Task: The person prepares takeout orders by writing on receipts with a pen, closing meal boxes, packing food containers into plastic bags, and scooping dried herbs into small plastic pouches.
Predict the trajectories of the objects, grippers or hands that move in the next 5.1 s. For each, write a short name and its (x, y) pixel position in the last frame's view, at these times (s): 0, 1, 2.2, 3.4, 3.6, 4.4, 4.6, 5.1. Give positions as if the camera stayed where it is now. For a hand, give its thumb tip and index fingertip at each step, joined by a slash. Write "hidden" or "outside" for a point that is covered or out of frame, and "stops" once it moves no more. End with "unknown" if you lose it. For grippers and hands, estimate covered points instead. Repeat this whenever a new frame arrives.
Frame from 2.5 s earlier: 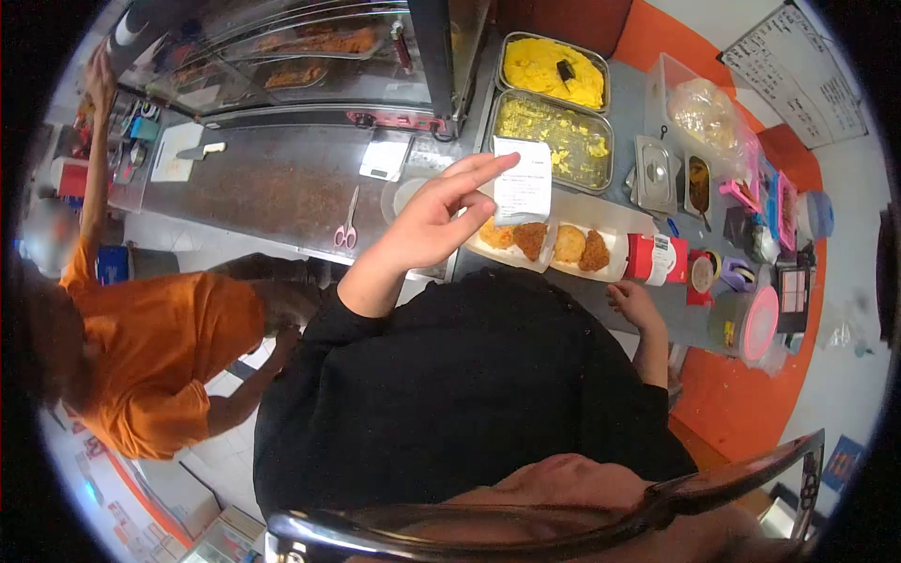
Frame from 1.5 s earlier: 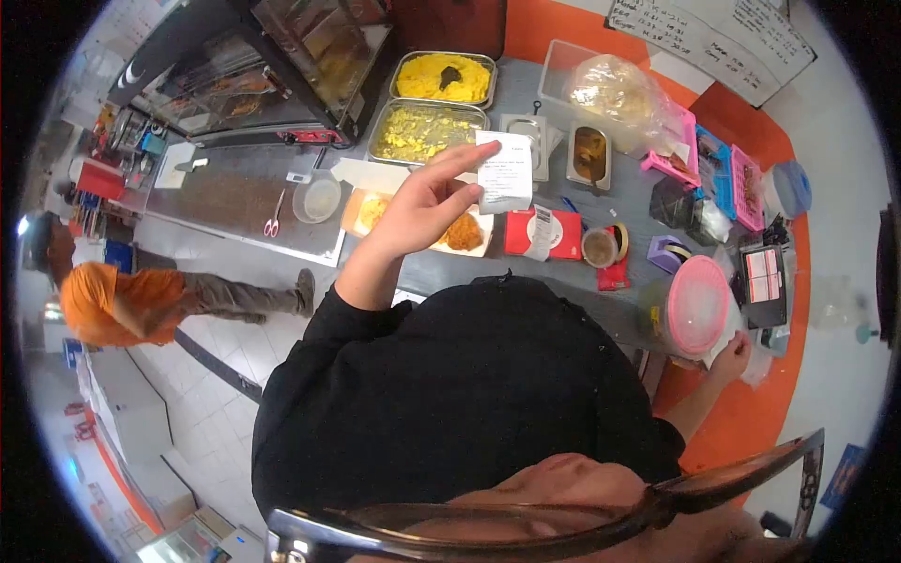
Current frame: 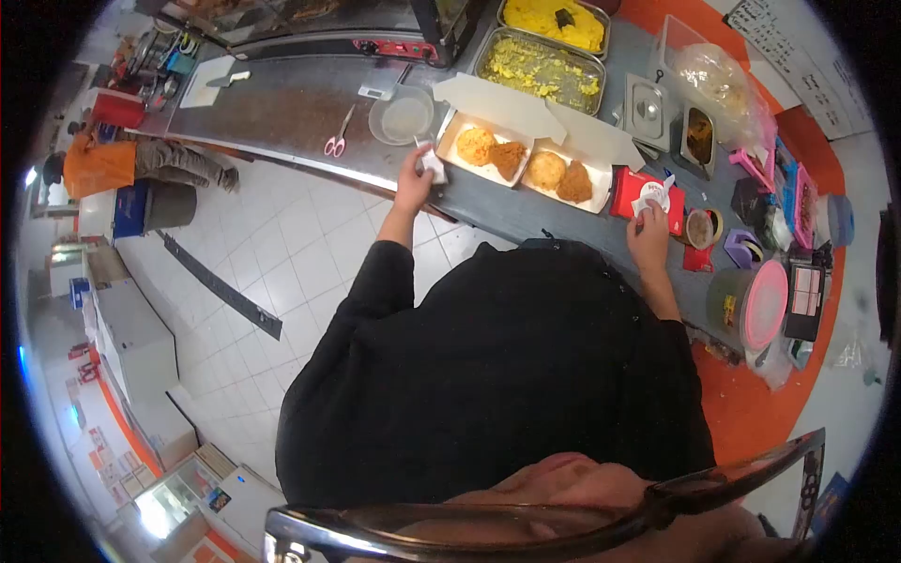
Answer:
white paper receipt: (431, 165) (454, 183) stops
clear tub of green herbs: (736, 304) (736, 304) (736, 304) (748, 299) (747, 292) (748, 284) stops
small clear plastic pouch: hidden hidden hidden hidden hidden (795, 316) (790, 311) (704, 309)
left hand: (430, 172)/(429, 150) (449, 174)/(435, 152) (638, 206)/(634, 198) (753, 279)/(775, 264) (749, 274)/(773, 255) (774, 297)/(783, 280) (785, 318)/(785, 309) (708, 327)/(702, 325)
right hand: (636, 219)/(643, 216) (705, 256)/(698, 254) (639, 202)/(642, 203) (773, 342)/(766, 338) (759, 328)/(752, 332) (792, 316)/(791, 313) (792, 322)/(792, 323) (724, 340)/(737, 335)

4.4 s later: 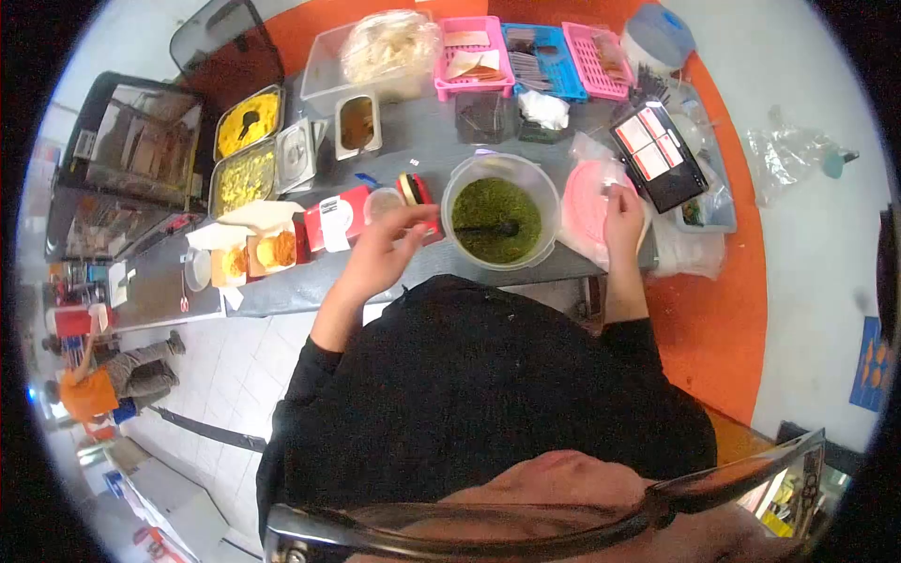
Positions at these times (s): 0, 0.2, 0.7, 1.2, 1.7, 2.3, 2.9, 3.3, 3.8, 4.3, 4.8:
black spoon: (489, 229) (489, 229) (489, 229) (489, 229) (489, 229) (489, 229) (493, 214) (497, 203) (514, 208) (542, 189) (538, 186)
small clear plastic pouch: (611, 190) (450, 227) (304, 314) (291, 356) (321, 344) (374, 320) (439, 267) (449, 270) (441, 232) (466, 213) (502, 205)
left hand: (422, 229)/(427, 196) (441, 245)/(445, 230) (320, 328)/(323, 327) (297, 362)/(300, 361) (321, 349)/(320, 352) (384, 330)/(375, 311) (453, 278)/(449, 263) (467, 288)/(473, 273) (461, 240)/(450, 230) (479, 225)/(469, 211) (512, 223)/(497, 205)
right hand: (604, 195)/(602, 192) (469, 237)/(476, 236) (321, 336)/(325, 325) (300, 364)/(305, 359) (332, 347)/(334, 340) (388, 316)/(396, 311) (478, 231)/(480, 228) (495, 203)/(494, 202) (509, 200)/(506, 209) (558, 168)/(549, 180) (551, 178)/(539, 186)

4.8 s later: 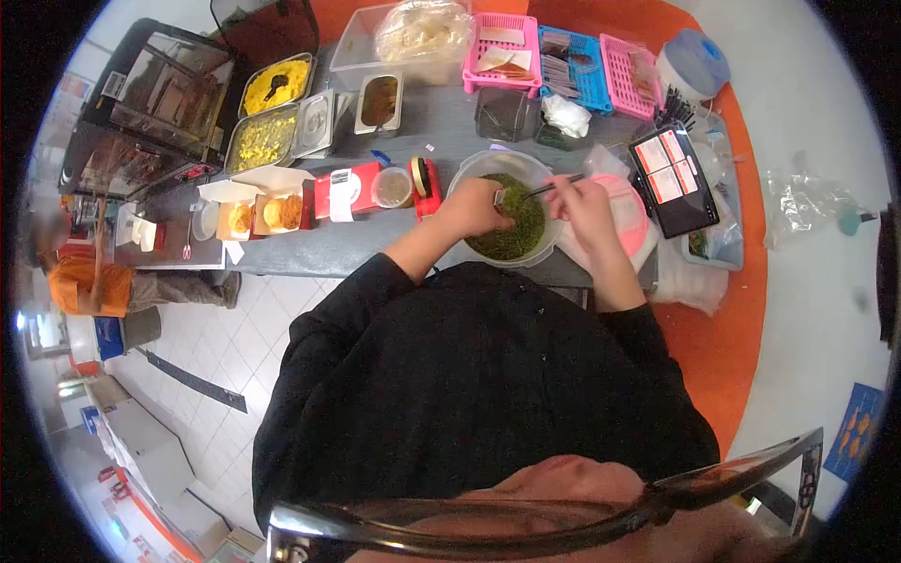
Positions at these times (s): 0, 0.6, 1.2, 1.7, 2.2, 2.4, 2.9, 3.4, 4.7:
small clear plastic pouch: (503, 201) (503, 216) (494, 204) (453, 215) (372, 223) (335, 235) (287, 255) (282, 218) (280, 213)
left hand: (509, 221)/(498, 201) (516, 233)/(520, 209) (486, 208)/(489, 211) (432, 217)/(439, 226) (354, 230)/(357, 235) (318, 238)/(321, 242) (271, 258)/(272, 257) (265, 219)/(265, 211) (543, 236)/(546, 216)
right hand: (554, 182)/(542, 188) (523, 218)/(520, 207) (505, 207)/(506, 209) (462, 209)/(465, 215) (371, 218)/(374, 218) (329, 229)/(332, 227) (276, 249)/(281, 248) (376, 231)/(399, 238) (621, 216)/(625, 213)

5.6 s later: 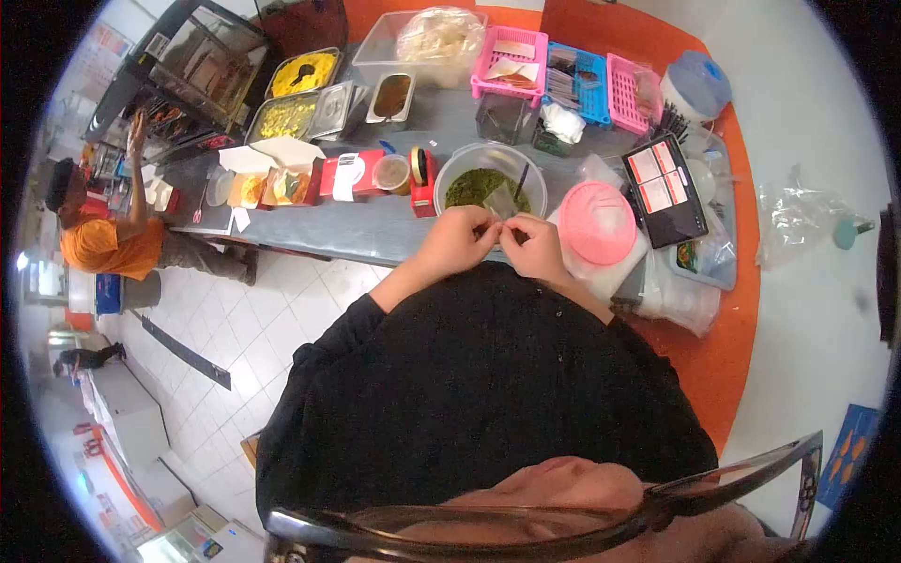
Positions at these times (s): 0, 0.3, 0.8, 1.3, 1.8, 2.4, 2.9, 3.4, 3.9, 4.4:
black spoon: (521, 182) (521, 182) (521, 182) (509, 192) (497, 203) (487, 217) (518, 195) (542, 180) (539, 184) hidden
small clear plastic pouch: (500, 205) (491, 216) (489, 212) (458, 215) (428, 251) (405, 230) (420, 206) (481, 188) (490, 194) (478, 189)
left hand: (497, 229)/(491, 230) (481, 220)/(473, 231) (474, 225)/(468, 221) (470, 229)/(461, 220) (436, 265)/(447, 257) (415, 243)/(422, 232) (431, 215)/(432, 207) (484, 209)/(477, 194) (500, 210)/(504, 199) (494, 207)/(498, 192)
right hand: (502, 231)/(504, 227) (508, 217)/(505, 214) (506, 202)/(506, 200) (482, 191)/(478, 187) (495, 206)/(497, 207) (484, 208)/(482, 208) (541, 180)/(527, 186) (577, 167)/(559, 171) (556, 194)/(552, 180) (507, 200)/(502, 184)

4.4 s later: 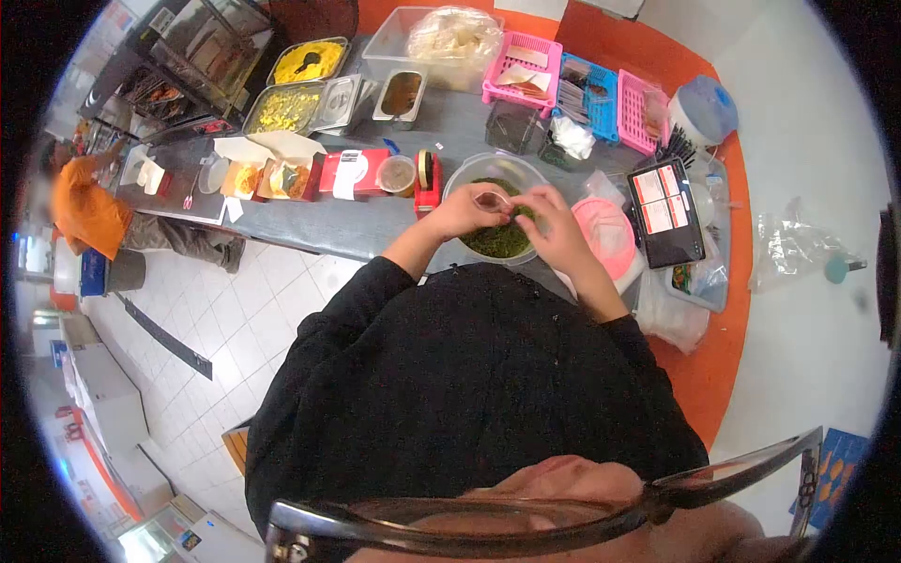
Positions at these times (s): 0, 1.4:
small clear plastic pouch: (491, 203) (314, 221)
left hand: (506, 221)/(511, 207) (308, 222)/(306, 227)
right hand: (522, 217)/(518, 201) (319, 215)/(322, 215)

